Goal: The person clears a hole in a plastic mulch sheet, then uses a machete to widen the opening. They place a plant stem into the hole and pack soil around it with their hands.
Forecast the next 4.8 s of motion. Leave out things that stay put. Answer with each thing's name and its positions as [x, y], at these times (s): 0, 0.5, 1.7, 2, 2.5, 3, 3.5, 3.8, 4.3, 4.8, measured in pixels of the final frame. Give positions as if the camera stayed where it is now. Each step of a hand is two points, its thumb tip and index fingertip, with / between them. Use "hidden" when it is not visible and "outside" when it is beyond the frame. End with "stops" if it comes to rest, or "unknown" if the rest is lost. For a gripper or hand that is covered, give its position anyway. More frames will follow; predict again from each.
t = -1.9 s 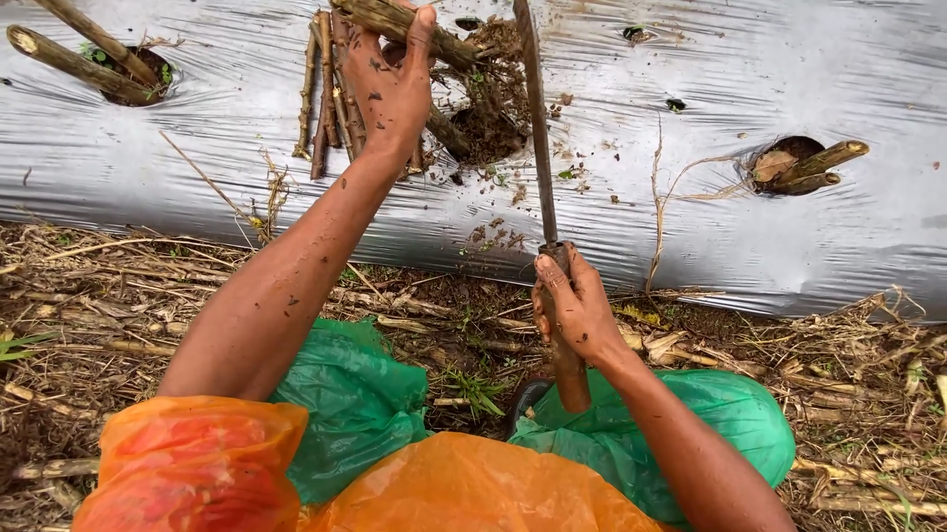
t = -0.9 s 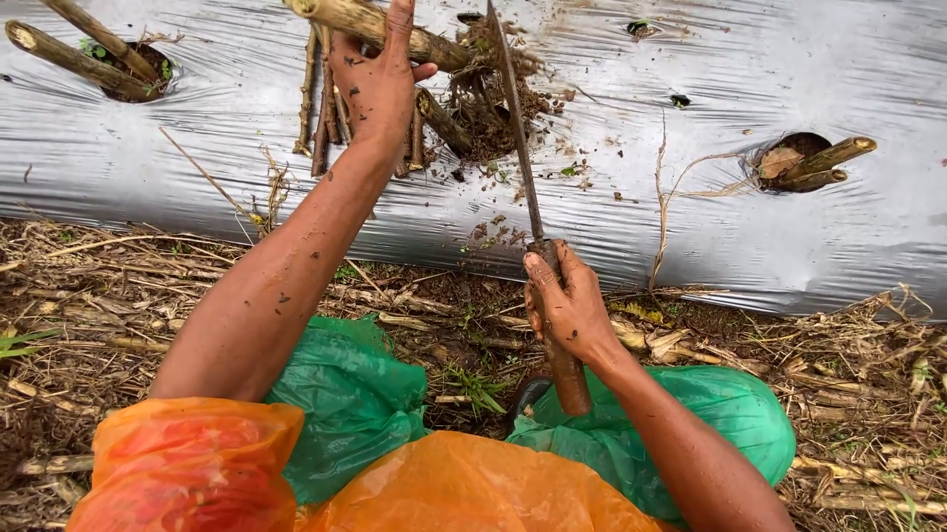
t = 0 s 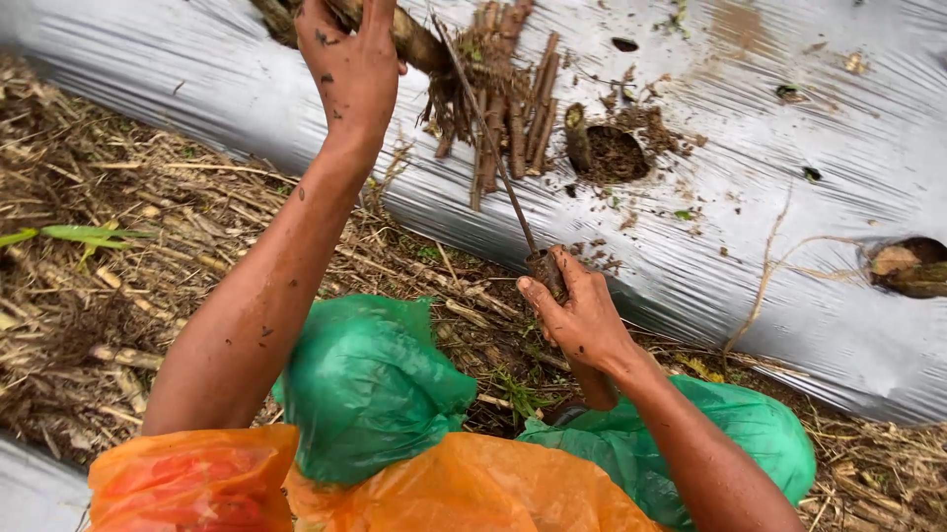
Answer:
machete with wooden handle: [524, 225] [420, 260] [706, 155] [687, 164] [747, 237] [748, 281] [765, 260] [771, 187] [733, 232] [714, 276]
long pale stump with roots: [377, 21] [205, 181] stops
short dark stump with roots: [579, 142] [579, 142] [578, 134] [606, 143] [622, 128] [612, 107] [626, 133] [597, 110] [634, 143] [605, 134]
left hand: outside [198, 150]/[187, 167] [591, 135]/[573, 114] [622, 153]/[608, 127] [639, 142]/[635, 105] [632, 106]/[606, 73] [643, 142]/[639, 122] [616, 100]/[596, 71] [651, 154]/[644, 121] [627, 136]/[605, 116]
right hand: [528, 284]/[556, 247] [441, 306]/[457, 282] [697, 212]/[711, 198] [680, 225]/[699, 210] [751, 285]/[775, 274] [759, 321]/[778, 310] [777, 282]/[794, 284] [783, 201]/[817, 207] [719, 241]/[755, 253] [707, 294]/[727, 296]

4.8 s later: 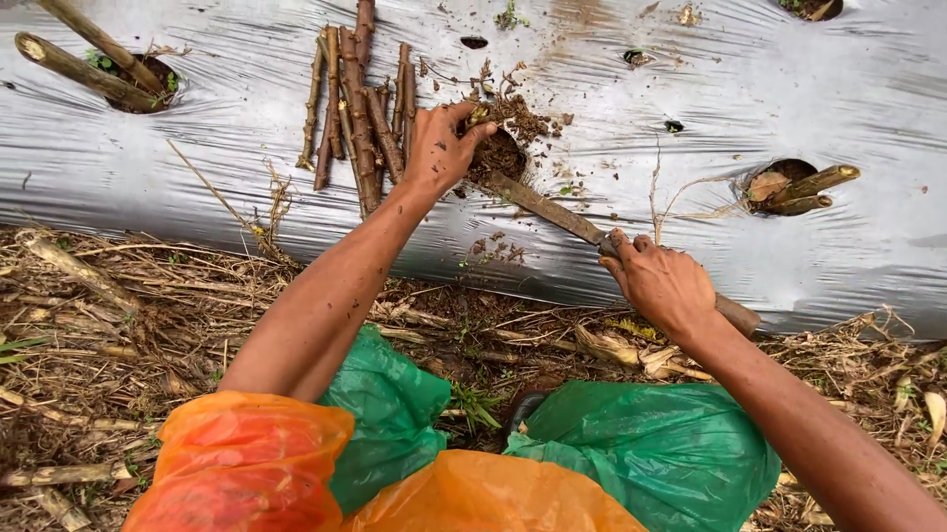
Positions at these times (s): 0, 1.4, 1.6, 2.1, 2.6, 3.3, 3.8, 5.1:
machete with wooden handle: [604, 241] [595, 236] [604, 236] [624, 206] [532, 237] [532, 223] [516, 234] [519, 227]
short dark stump with roots: [473, 130] [521, 133] [466, 101] [473, 110] [469, 85] [456, 90] [441, 98] [434, 96]
left hand: [492, 128]/[471, 113] [528, 136]/[520, 125] [485, 83]/[466, 70] [489, 104]/[457, 77] [482, 79]/[445, 44] [475, 78]/[419, 40] [469, 83]/[401, 46] [459, 63]/[403, 45]
right hand: [599, 260]/[622, 256] [600, 256]/[608, 240] [607, 261]/[625, 242] [617, 236]/[614, 245] [525, 275]/[529, 280] [522, 270]/[525, 275] [514, 263]/[512, 280] [515, 272]/[517, 272]

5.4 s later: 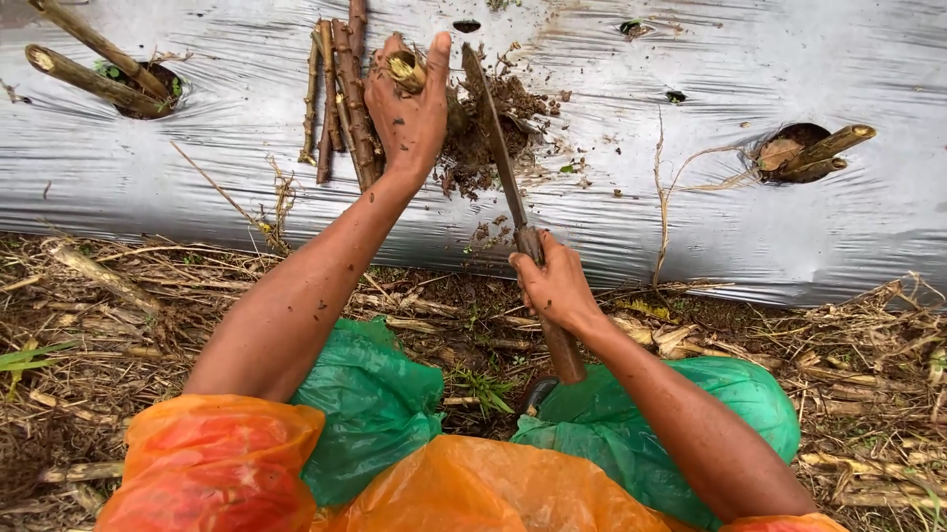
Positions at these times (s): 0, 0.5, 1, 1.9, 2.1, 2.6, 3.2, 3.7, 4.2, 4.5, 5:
machete with wooden handle: [518, 214] [531, 195] [520, 207] [523, 206] [548, 185] [546, 185] [529, 201] [534, 189] [527, 200] [522, 195] [530, 195]
short dark stump with roots: [423, 86] [421, 81] [430, 82] [440, 74] [434, 68] [434, 61] [437, 68] [448, 63] [441, 61] [431, 56] [408, 75]
left hand: [443, 51]/[428, 86] [406, 33]/[362, 62] [450, 38]/[425, 68] [445, 51]/[394, 23] [431, 39]/[377, 16] [436, 35]/[426, 27] [438, 33]/[423, 8] [452, 33]/[436, 12] [444, 26]/[416, 13] [435, 20]/[396, 13] [410, 23]/[321, 11]
right hand: [515, 259]/[519, 255] [525, 248]/[526, 246] [520, 251]/[523, 246] [525, 249]/[523, 243] [535, 231]/[536, 232] [533, 231]/[539, 231] [527, 246]/[527, 240] [526, 235]/[529, 233] [525, 245]/[523, 240] stops

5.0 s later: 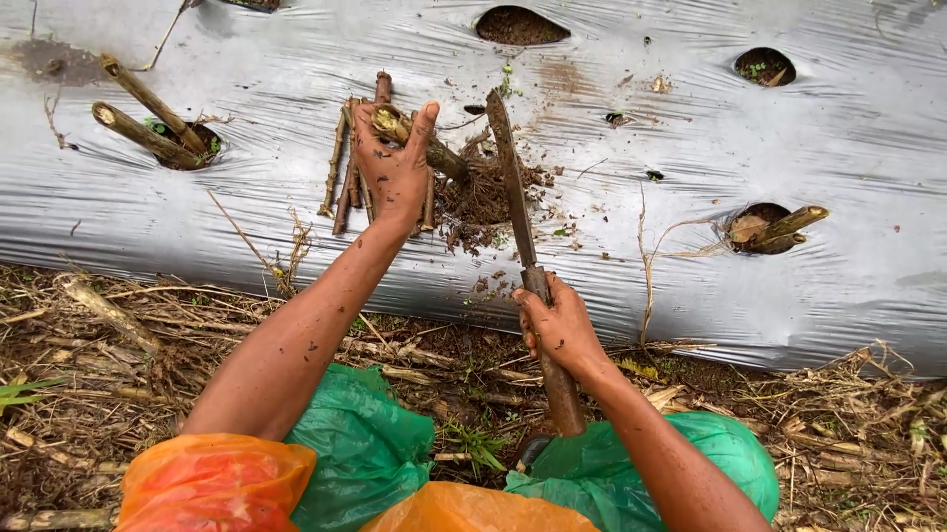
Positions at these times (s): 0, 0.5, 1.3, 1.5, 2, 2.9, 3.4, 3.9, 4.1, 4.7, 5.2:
machete with wooden handle: [527, 254] [513, 249] [503, 239] [506, 233] [500, 252] [510, 255] [526, 246] [519, 256] [531, 248] stops
left hand: [432, 109]/[357, 95] [423, 123]/[415, 145] [401, 156]/[411, 178] [419, 134]/[430, 159] [425, 137]/[431, 168] [409, 128]/[421, 160] [401, 121]/[410, 149] [398, 122]/[408, 152] [391, 118]/[403, 148] [382, 112]/[395, 135] [384, 108]/[397, 133]
right hand: [519, 294]/[522, 296] [503, 281]/[505, 290] [491, 281]/[492, 284] [497, 280]/[496, 283] [492, 292]/[495, 294] [498, 293]/[497, 295] [510, 291]/[508, 286] [504, 301]/[504, 294] [509, 297]/[509, 289] [505, 295]/[512, 297] [510, 299]/[513, 297]

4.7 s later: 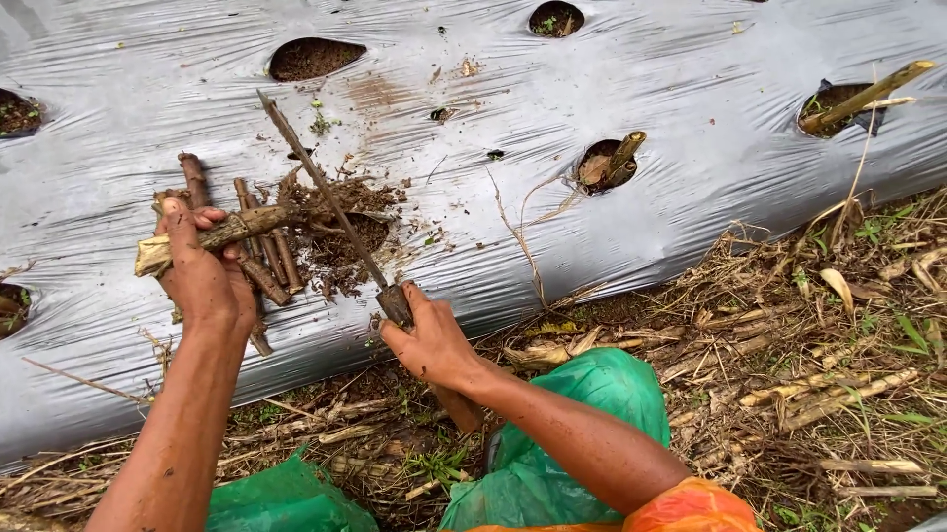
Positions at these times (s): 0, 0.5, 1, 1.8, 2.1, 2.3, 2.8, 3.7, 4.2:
machete with wooden handle: [377, 276] [380, 281] [383, 261] [424, 170] [437, 194] stops
short dark stump with roots: [229, 231] [220, 229] [228, 228] [169, 418] [310, 419] stops
left hand: [168, 205]/[196, 220] [159, 204]/[191, 221] [175, 206]/[208, 218] [139, 342]/[42, 346] [234, 283]/[193, 268] [273, 290]/[232, 266] [275, 281]/[239, 261] [345, 283]/[309, 239] [346, 279]/[306, 231]
right hand: [385, 327]/[392, 326] [392, 328]/[397, 324] [396, 298]/[406, 291] [437, 207]/[444, 182] [361, 232]/[353, 221] [339, 237]/[332, 216] [340, 227]/[337, 223] [380, 223]/[367, 191] [349, 217]/[325, 209]

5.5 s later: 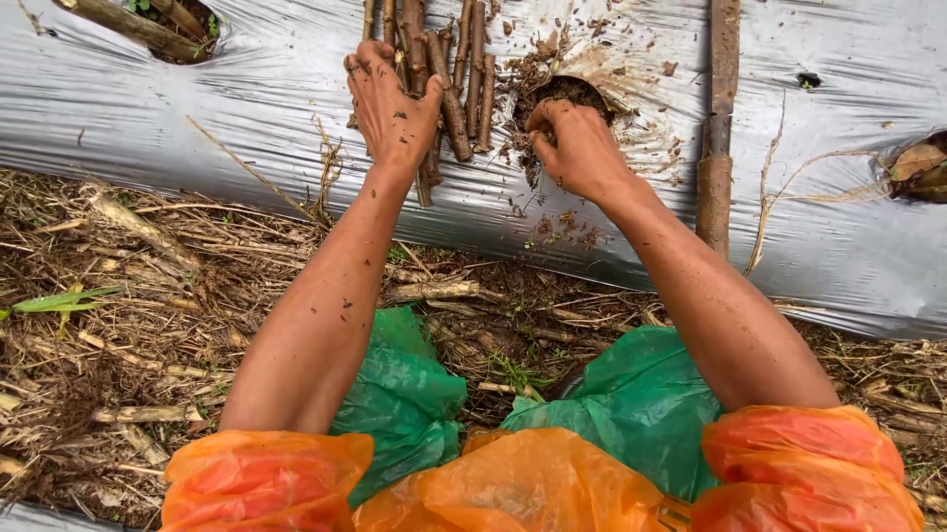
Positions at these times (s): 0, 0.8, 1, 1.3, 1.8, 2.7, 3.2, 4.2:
machete with wooden handle: [719, 118] [719, 118] [719, 118] [719, 118] [719, 118] [719, 118] [719, 118] [744, 111]
thick reddish-brown stem cutting: [417, 66] [417, 66] [417, 66] [412, 81] [389, 47] [539, 77] [598, 92] [536, 75]
short thin brown stem cutting: [487, 102] [508, 94] [491, 207] [524, 156] [485, 126] hidden hidden hidden
left hand: [434, 78]/[389, 55] [387, 56]/[368, 33] [347, 75]/[335, 54] [406, 85]/[389, 96] [389, 101]/[378, 93] [530, 90]/[517, 89] [579, 111]/[574, 71] [560, 72]/[525, 29]
right hand: [532, 140]/[532, 134] [515, 122]/[517, 119] [516, 220]/[511, 226] [516, 170]/[504, 170] [466, 152]/[486, 127] [571, 121]/[549, 103] [607, 76]/[609, 59] [731, 176]/[755, 156]

